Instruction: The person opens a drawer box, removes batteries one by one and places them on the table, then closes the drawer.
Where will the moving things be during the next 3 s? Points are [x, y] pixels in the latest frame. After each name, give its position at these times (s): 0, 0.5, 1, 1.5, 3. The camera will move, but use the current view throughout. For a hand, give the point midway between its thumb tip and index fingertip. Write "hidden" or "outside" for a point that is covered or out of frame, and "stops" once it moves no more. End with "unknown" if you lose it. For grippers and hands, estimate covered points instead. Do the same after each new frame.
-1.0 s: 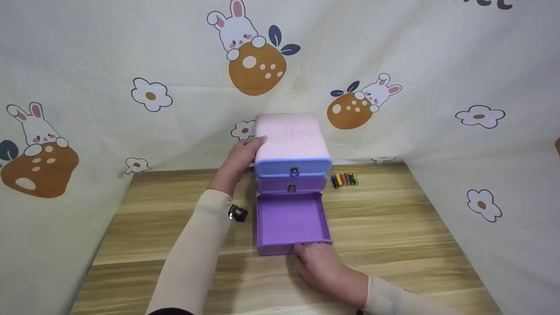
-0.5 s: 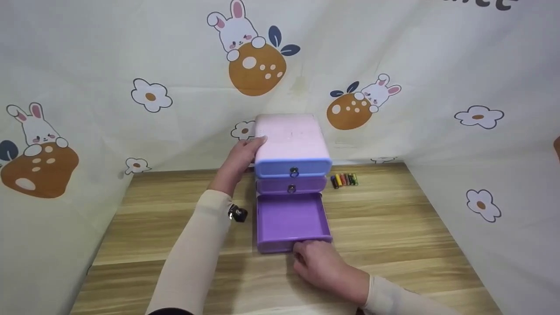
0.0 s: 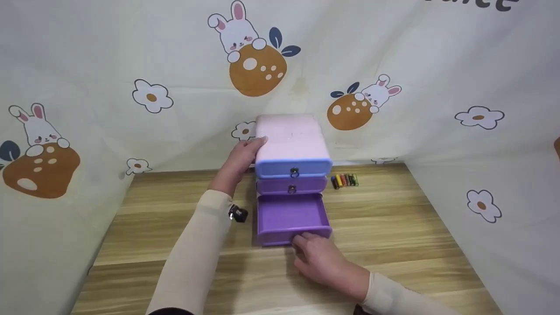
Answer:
purple plastic drawer: [293, 220] [293, 217] [292, 213] [291, 210] [289, 202]
right hand: [293, 255] [291, 250] [289, 240] [288, 234] [285, 220]

